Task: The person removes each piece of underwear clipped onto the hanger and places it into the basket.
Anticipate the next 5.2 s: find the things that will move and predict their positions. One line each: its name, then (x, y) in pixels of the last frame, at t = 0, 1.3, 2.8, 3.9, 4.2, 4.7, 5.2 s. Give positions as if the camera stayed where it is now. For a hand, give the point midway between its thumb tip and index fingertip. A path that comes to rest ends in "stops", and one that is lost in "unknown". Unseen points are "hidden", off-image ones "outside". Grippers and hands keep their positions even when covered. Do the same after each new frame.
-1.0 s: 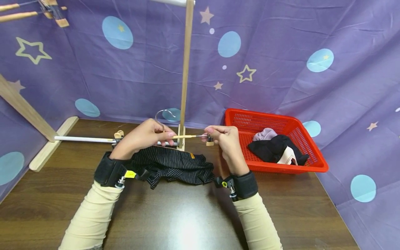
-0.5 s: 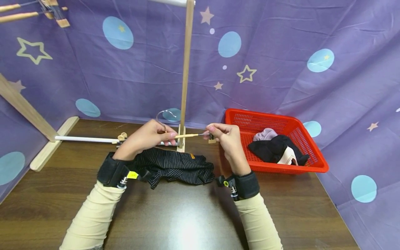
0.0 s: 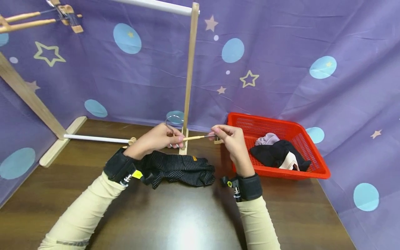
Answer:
wooden clip hanger: (176, 140) (184, 170) (192, 163) (189, 166) (188, 166) stops
left hand: (179, 140) (191, 167) (196, 153) (191, 156) stops
right hand: (208, 129) (208, 128) (174, 196) (178, 203) (178, 203) (170, 205) (167, 208)

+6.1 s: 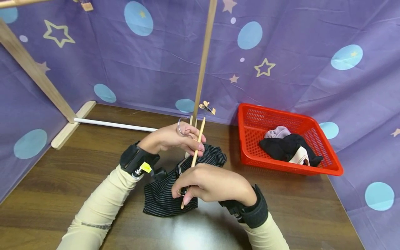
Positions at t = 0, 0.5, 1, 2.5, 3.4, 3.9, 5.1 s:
wooden clip hanger: (195, 158) (194, 155) (194, 154) (193, 154) (194, 155) (193, 156) (189, 151)
right hand: (174, 200) (170, 196) (169, 195) (168, 196) (165, 193) (161, 196) (194, 160)

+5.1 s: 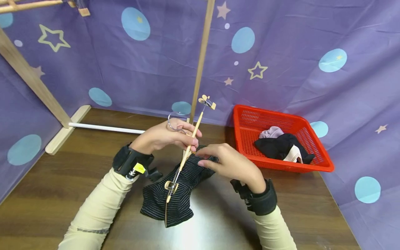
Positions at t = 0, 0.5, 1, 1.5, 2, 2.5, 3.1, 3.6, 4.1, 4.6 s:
black striped underwear: (182, 184) (182, 184) (182, 186) (182, 186) (189, 189) (196, 184) (229, 150) (260, 116) (285, 102) (292, 106)
right hand: (193, 160) (183, 179) (180, 179) (179, 178) (182, 172) (192, 162) (233, 127) (269, 93) (290, 81) (297, 86)

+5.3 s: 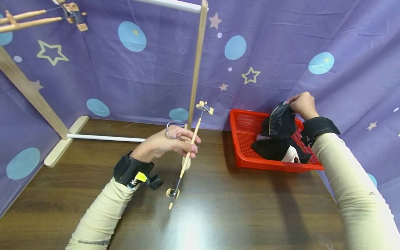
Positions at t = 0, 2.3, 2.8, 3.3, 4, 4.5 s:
wooden clip hanger: (188, 156) (192, 162) (185, 170) (168, 175) (142, 138) (138, 101)
black striped underwear: (279, 122) hidden (275, 136) stops
left hand: (193, 146) (196, 153) (191, 164) (174, 168) (154, 128) (150, 93)

